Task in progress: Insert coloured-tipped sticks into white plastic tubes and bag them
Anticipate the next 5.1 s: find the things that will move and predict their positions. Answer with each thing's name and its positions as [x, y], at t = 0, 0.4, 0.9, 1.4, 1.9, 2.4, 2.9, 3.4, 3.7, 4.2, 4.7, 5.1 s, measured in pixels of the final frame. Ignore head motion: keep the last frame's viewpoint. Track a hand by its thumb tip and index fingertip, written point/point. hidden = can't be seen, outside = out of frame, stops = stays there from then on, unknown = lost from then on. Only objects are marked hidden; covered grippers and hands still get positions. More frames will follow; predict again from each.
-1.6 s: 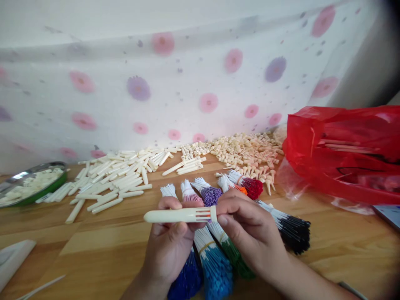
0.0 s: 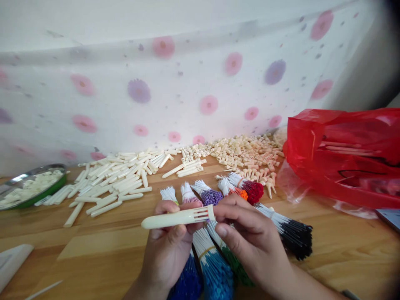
white slotted plastic tube: [178, 218] [183, 215] [187, 209] [188, 208] [180, 213] [187, 211] [205, 216] [200, 223] [203, 227] [205, 228] [208, 232] [204, 223]
left hand: [186, 227]/[175, 214] [188, 223]/[180, 211] [185, 212]/[186, 200] [187, 212]/[185, 201] [183, 219]/[176, 211] [197, 214]/[188, 206] [204, 230]/[203, 205] [206, 235]/[210, 223] [208, 233]/[208, 244] [211, 236]/[209, 246] [209, 237]/[215, 243] [202, 230]/[212, 223]
right hand: [217, 227]/[208, 214] [217, 228]/[209, 219] [218, 236]/[203, 219] [216, 225]/[202, 213] [212, 225]/[207, 213] [214, 209]/[213, 208] [215, 219]/[213, 217] [211, 226]/[208, 227] [216, 224]/[207, 230] [215, 225]/[212, 231] [221, 228]/[209, 236] [251, 188]/[242, 189]

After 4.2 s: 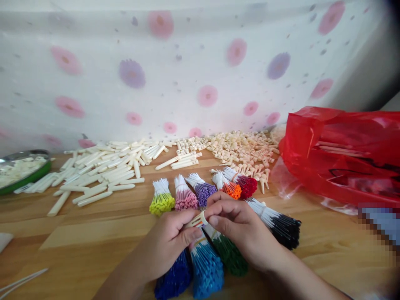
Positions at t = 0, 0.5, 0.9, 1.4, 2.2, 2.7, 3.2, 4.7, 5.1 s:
white slotted plastic tube: [196, 221] [200, 225] [196, 216] [189, 211] [249, 200] [242, 198] [200, 207] [184, 227] [191, 234]
red-tipped stick: hidden hidden hidden hidden hidden [271, 180] [215, 202] [243, 279] [209, 262]
left hand: [202, 230]/[200, 240] [200, 230]/[206, 237] [193, 223]/[204, 217] [197, 217]/[198, 217] [246, 208]/[253, 195] [239, 202]/[245, 187] [205, 206]/[211, 209] [206, 214]/[206, 220] [209, 219]/[209, 230]
right hand: [208, 218]/[204, 224] [214, 222]/[201, 229] [247, 182]/[238, 183] [248, 181]/[248, 181] [245, 177]/[246, 172] [275, 182]/[277, 186] [218, 207]/[216, 207] unknown

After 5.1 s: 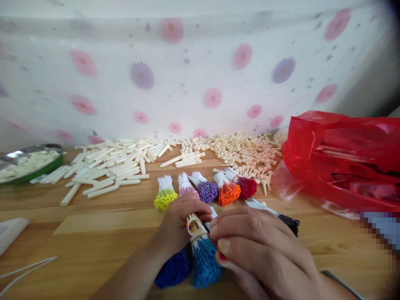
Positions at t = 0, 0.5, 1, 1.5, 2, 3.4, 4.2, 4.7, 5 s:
white slotted plastic tube: [194, 225] [197, 223] [198, 218] [202, 211] [204, 210] [184, 220] [181, 213] [181, 213] [181, 205]
red-tipped stick: [212, 242] [211, 236] [211, 226] [203, 213] hidden hidden hidden hidden hidden
dark blue-tipped stick: hidden hidden hidden hidden hidden hidden hidden [158, 288] [215, 207]
left hand: [211, 213]/[211, 222] [211, 215]/[208, 225] [205, 213]/[200, 219] [205, 214]/[208, 210] [205, 210]/[206, 207] [180, 234]/[178, 234] [180, 231]/[179, 229] [177, 229]/[178, 226] [195, 213]/[197, 211]
right hand: [224, 263]/[213, 262] [224, 247]/[216, 249] [220, 230]/[212, 230] [216, 210]/[209, 212] [216, 208]/[215, 218] [178, 268]/[177, 272] [170, 271]/[177, 271] outside [221, 200]/[224, 201]

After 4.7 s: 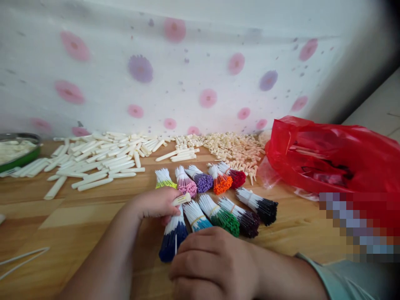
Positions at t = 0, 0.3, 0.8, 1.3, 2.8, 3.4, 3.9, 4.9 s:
white slotted plastic tube: [182, 199] [185, 189] [195, 197] [194, 199] [205, 189] [209, 190] [195, 184] [201, 207]
dark blue-tipped stick: [176, 247] [216, 188] [213, 188] [250, 207] [210, 188] hidden hidden hidden
left hand: [178, 213]/[179, 211] [198, 195]/[199, 194] [206, 196]/[206, 197] [207, 195]/[209, 193] [203, 190]/[211, 181] [203, 191]/[208, 181] [198, 189]/[198, 184] [198, 223]/[199, 215]
right hand: [183, 294]/[179, 291] [222, 181]/[224, 183] [217, 189]/[215, 187] [265, 223]/[263, 218] [220, 193]/[212, 189] [219, 189]/[216, 192] [228, 188]/[223, 187] [217, 227]/[218, 235]

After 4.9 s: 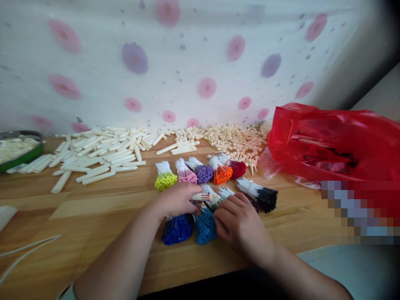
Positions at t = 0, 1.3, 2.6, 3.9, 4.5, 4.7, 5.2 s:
white slotted plastic tube: [201, 197] [216, 211] [200, 186] [195, 191] [199, 193] [199, 190] [205, 180]
light blue-tipped stick: hidden hidden [216, 190] hidden [218, 189] [209, 184] [206, 178]
left hand: [198, 212]/[199, 205] [211, 216]/[208, 220] [213, 201]/[208, 205] [211, 188]/[206, 191] [210, 186]/[203, 195] [208, 187]/[205, 192] [206, 183]/[206, 177]
right hand: [217, 215]/[217, 222] [219, 219]/[214, 221] [220, 191]/[214, 189] unknown

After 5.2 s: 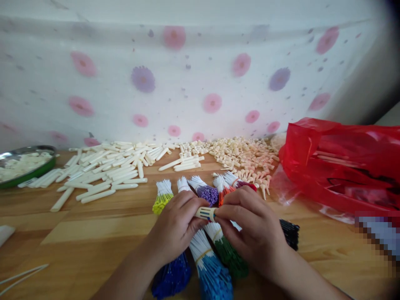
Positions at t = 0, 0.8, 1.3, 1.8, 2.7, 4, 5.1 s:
white slotted plastic tube: [206, 214] [206, 207] [211, 226] [218, 255] [215, 235] [196, 224] [200, 232]
green-tipped stick: hidden hidden hidden hidden [257, 249] [251, 253] [213, 241]
left hand: [208, 218]/[209, 207] [204, 211]/[204, 203] [205, 224]/[209, 226] [208, 253]/[234, 250] [213, 240]/[225, 243] [213, 220]/[214, 224] [214, 224]/[214, 227]
right hand: [220, 215]/[215, 217] [218, 207]/[214, 217] [246, 245]/[240, 242] [241, 247]/[234, 244] [286, 250]/[278, 251] [269, 281]/[257, 262] [225, 256]/[215, 250]

